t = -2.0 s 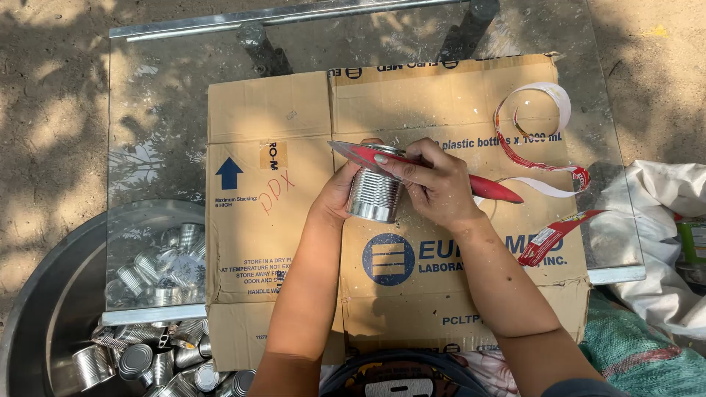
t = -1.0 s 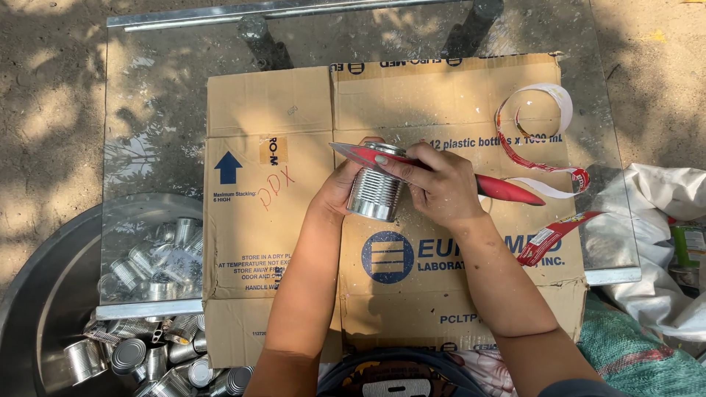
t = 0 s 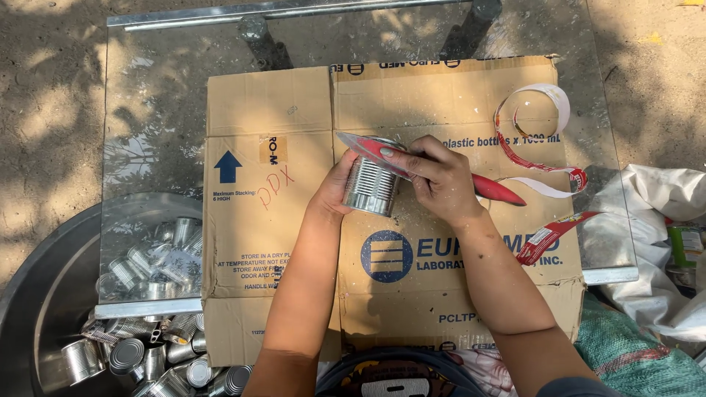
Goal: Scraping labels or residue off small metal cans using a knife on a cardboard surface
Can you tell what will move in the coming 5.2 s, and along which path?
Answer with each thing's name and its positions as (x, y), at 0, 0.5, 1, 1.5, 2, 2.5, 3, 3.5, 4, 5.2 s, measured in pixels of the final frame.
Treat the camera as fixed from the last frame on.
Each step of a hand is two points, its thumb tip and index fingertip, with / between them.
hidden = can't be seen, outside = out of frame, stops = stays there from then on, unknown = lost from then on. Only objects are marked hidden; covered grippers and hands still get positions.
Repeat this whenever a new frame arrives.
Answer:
red kitchen knife: (430, 170) (450, 163) (460, 180) stops
wide ribbed metal can: (373, 181) (380, 160) (374, 150) (373, 176) (362, 172) (254, 314) (235, 361) (211, 320) stops
left hand: (354, 150)/(374, 153) (354, 151)/(365, 119) (346, 146)/(356, 119) (327, 149)/(367, 128) (301, 162)/(327, 166) (177, 362)/(199, 344) outside/(200, 390) (204, 360)/(204, 358) (217, 325)/(209, 325) (166, 292)/(155, 279)
right hand: (405, 159)/(385, 154) (425, 142)/(421, 121) (364, 186)/(349, 150) (417, 150)/(412, 124) (391, 167)/(388, 172) (225, 394)/(213, 354) (218, 373)/(215, 355) (237, 351)/(236, 332) (222, 328)/(218, 312) (242, 330)/(248, 316)

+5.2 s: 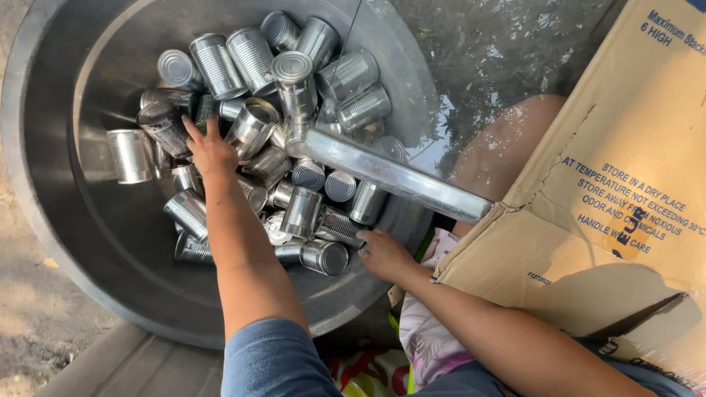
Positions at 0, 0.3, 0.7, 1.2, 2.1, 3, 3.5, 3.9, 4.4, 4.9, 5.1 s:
slim metal can with pull-tab lid: (206, 111) (206, 111) (206, 111) (265, 224) outside outside outside outside outside outside outside
left hand: (224, 143)/(213, 118) (223, 151)/(223, 130) (220, 144)/(218, 137) (273, 237)/(239, 224) outside outside outside outside outside outside outside
right hand: (363, 251)/(360, 233) (365, 250)/(362, 235) (365, 250)/(362, 234) (364, 235)/(368, 208) outside outside outside outside outside outside outside

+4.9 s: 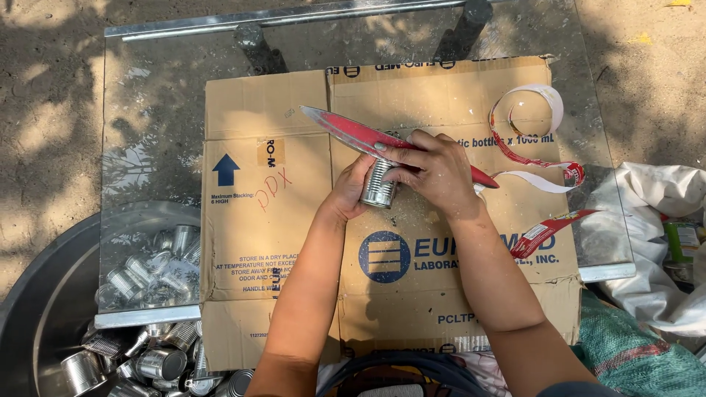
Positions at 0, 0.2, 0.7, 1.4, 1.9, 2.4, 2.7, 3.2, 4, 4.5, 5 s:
red kitchen knife: (399, 149) (399, 143) (397, 143) (395, 145) (431, 135) (445, 154) (445, 154) (428, 144) (392, 152) stops
slim metal can with pull-tab lid: (381, 182) (381, 180) (380, 178) (377, 177) (377, 163) (384, 167) (382, 166) (375, 172) (371, 178) stops
left hand: (374, 151)/(385, 157) (371, 151)/(384, 159) (369, 146)/(380, 161) (367, 148)/(380, 157) (354, 141)/(380, 136) (364, 154)/(376, 140) (362, 151)/(377, 140) (361, 143)/(386, 146) (358, 147)/(379, 156) (360, 149)/(377, 159) (367, 149)/(380, 159)
right hand: (381, 181)/(378, 151) (381, 187)/(381, 143) (378, 191)/(381, 144) (376, 189)/(377, 146) (429, 148)/(418, 130) (397, 136)/(384, 128) (412, 132)/(402, 119) (424, 142)/(426, 137) (365, 213)/(369, 147) (366, 201)/(369, 150) (367, 207)/(371, 147)

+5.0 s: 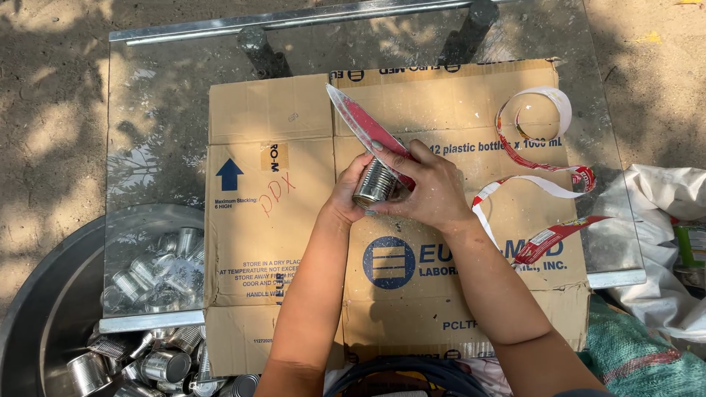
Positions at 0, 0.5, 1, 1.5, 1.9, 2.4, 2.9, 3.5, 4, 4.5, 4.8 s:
red kitchen knife: (397, 158) (400, 160) (399, 160) (397, 162) (402, 160) (401, 158) (400, 162) (401, 156) (412, 155) (413, 151) (427, 143)
left hand: (372, 149)/(385, 160) (371, 148)/(388, 159) (369, 145)/(391, 159) (371, 149)/(390, 161) (370, 149)/(388, 160) (370, 148)/(389, 156) (370, 150)/(391, 160) (371, 150)/(389, 162) (375, 157)/(388, 144) (374, 148)/(388, 151) (372, 145)/(388, 152)
right hand: (370, 211)/(375, 149) (371, 215)/(379, 148) (370, 211)/(377, 147) (371, 210)/(377, 154) (372, 214)/(382, 148) (372, 213)/(380, 148) (372, 216)/(379, 155) (369, 217)/(376, 153) (392, 192)/(393, 146) (415, 158)/(388, 144) (427, 152)/(405, 131)

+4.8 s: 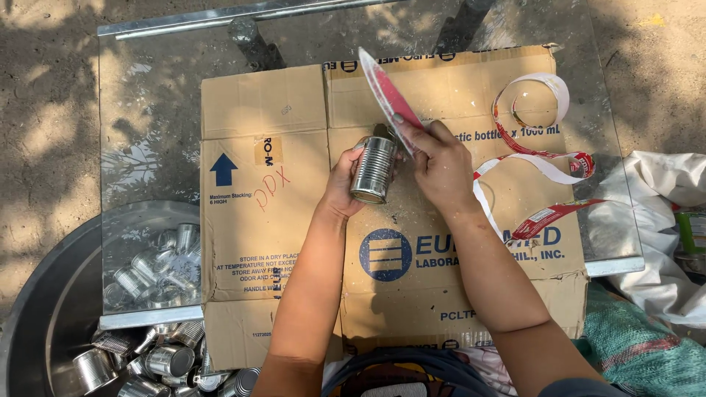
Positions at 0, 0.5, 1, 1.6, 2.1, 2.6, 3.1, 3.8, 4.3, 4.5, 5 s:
red kitchen knife: (417, 135) (446, 158) (446, 158) (427, 155) (392, 154) stops
left hand: (363, 139)/(380, 146) (362, 160)/(365, 123) (358, 161)/(366, 121) (343, 139)/(369, 132) (352, 144)/(369, 146) (365, 144)/(378, 153) (363, 144)/(377, 153) (369, 150)/(377, 157) (369, 145)/(376, 153) (371, 146)/(380, 154) (369, 148)/(382, 153)
right hand: (418, 144)/(395, 123) (381, 164)/(401, 110) (395, 141)/(383, 131) (426, 147)/(426, 142) (362, 217)/(363, 148) (362, 193)/(368, 157) (364, 187)/(370, 152) (364, 188)/(370, 161) (364, 189)/(369, 152) (362, 187)/(370, 160) (361, 190)/(371, 159)

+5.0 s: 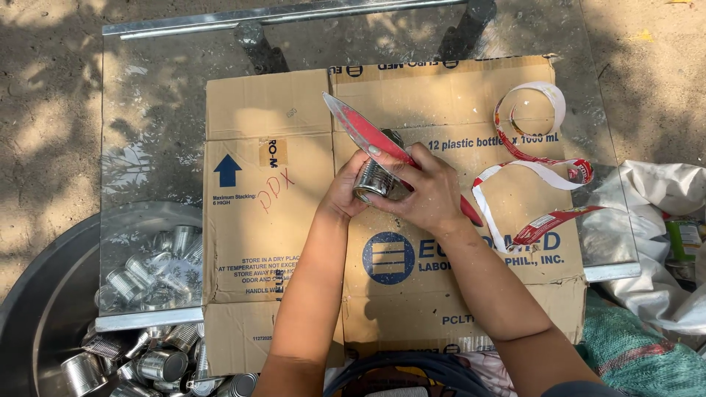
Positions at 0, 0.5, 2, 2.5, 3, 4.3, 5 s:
red kitchen knife: (403, 159) (397, 163) (401, 164) (396, 159) (420, 138) (401, 160) (399, 161)
right hand: (367, 193)/(378, 162) (366, 195)/(374, 168) (367, 200)/(378, 169) (366, 202)/(371, 162) (402, 163)/(401, 135) (367, 195)/(374, 155) (366, 191)/(373, 155)

